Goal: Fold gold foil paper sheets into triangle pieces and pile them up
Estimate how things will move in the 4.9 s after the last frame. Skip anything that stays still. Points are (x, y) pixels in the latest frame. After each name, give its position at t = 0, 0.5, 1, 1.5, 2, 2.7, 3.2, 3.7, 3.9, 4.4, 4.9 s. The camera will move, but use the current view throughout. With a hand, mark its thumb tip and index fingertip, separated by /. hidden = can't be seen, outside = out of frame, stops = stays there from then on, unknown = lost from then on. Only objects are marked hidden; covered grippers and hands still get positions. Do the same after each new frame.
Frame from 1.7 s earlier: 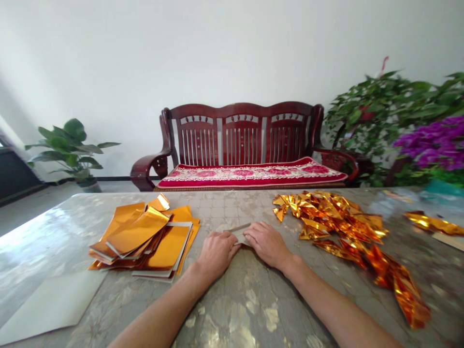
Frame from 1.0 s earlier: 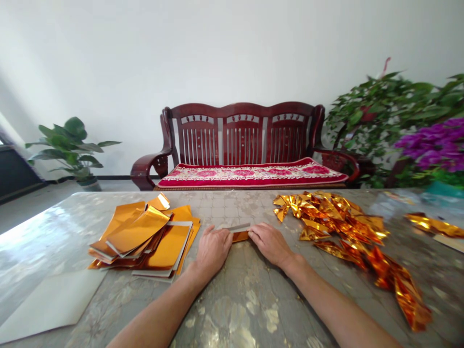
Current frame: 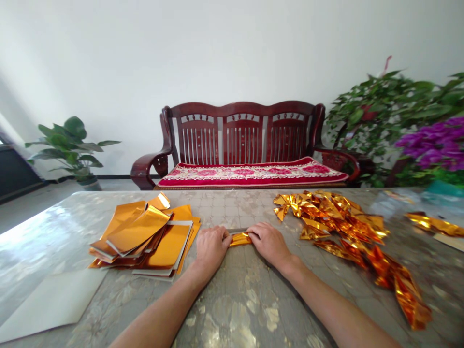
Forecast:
left hand: (229, 235)/(226, 241) (229, 234)/(224, 240) (228, 235)/(224, 239) (231, 236)/(231, 239) (237, 240)/(235, 242) (241, 248)/(239, 239) (241, 254)/(236, 245) (243, 258)/(238, 244) (235, 254)/(235, 247) (228, 255)/(230, 252) (228, 256)/(229, 257)

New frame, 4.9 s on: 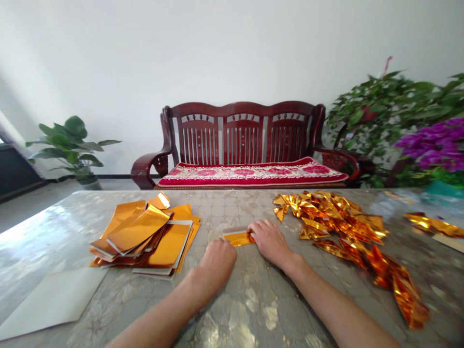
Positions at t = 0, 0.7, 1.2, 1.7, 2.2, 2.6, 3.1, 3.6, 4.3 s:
left hand: (227, 255)/(229, 256) (229, 242)/(233, 244) (229, 242)/(232, 246) (230, 242)/(232, 247) (231, 243)/(233, 247) (235, 243)/(234, 246) (237, 243)/(236, 249) (231, 243)/(240, 241) (236, 240)/(235, 246)
right hand: (253, 233)/(251, 233) (248, 237)/(250, 230) (245, 239)/(247, 242) (246, 236)/(249, 241) (246, 236)/(247, 240) (247, 234)/(249, 239) (243, 240)/(246, 243) (246, 234)/(246, 237) (243, 237)/(245, 239)

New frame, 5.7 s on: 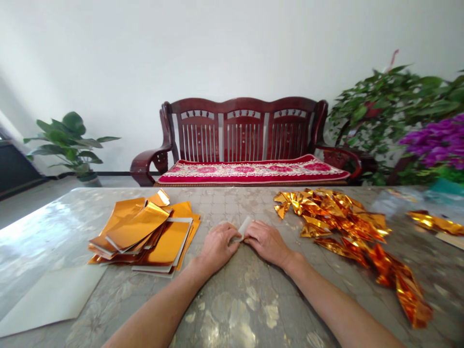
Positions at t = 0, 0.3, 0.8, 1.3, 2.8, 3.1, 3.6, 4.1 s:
left hand: (236, 241)/(241, 239) (234, 240)/(241, 241) (233, 241)/(239, 243) (235, 239)/(237, 244) (232, 244)/(239, 247) (235, 240)/(236, 247) (235, 239)/(235, 243) (235, 240)/(234, 243)

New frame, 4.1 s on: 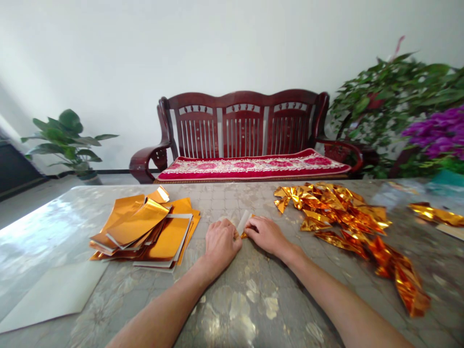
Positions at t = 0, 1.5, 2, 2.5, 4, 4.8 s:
gold foil paper sheet: (242, 227) (244, 227) (245, 228) (246, 228) (250, 241) (249, 243)
left hand: (235, 235)/(234, 238) (239, 239)/(244, 238) (238, 242)/(242, 243) (244, 241)/(251, 239) (251, 250)/(250, 243) (250, 249)/(247, 242)

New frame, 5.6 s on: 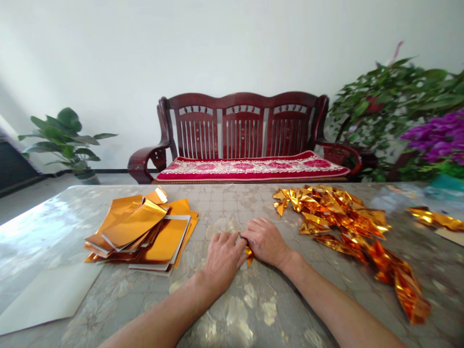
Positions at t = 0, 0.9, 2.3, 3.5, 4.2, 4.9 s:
gold foil paper sheet: (248, 247) (246, 247) (246, 247) (241, 236) stops
left hand: (247, 253)/(244, 245) (245, 252)/(245, 243) (247, 251)/(244, 253) (238, 247)/(243, 247) stops
right hand: (245, 235)/(245, 240) (243, 236)/(245, 240) (246, 238)/(244, 242) (244, 235)/(239, 237) (245, 233)/(239, 230) (245, 236)/(236, 230)

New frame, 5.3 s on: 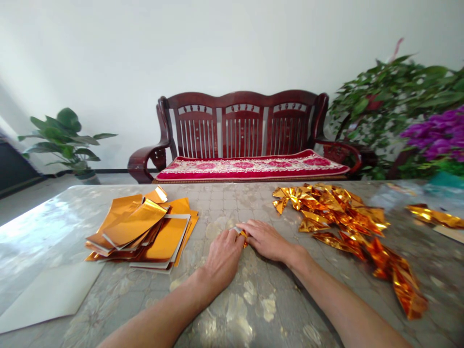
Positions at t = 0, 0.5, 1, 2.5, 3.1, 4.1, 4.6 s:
left hand: (236, 245)/(242, 241) (234, 245)/(242, 240) (235, 244)/(241, 241) (234, 240)/(237, 242) (235, 239)/(235, 240) (232, 236)/(233, 237) (236, 238)/(233, 236)
right hand: (245, 237)/(235, 229) (242, 239)/(236, 230) (242, 241)/(235, 229) (243, 234)/(237, 230) (247, 235)/(243, 235) stops

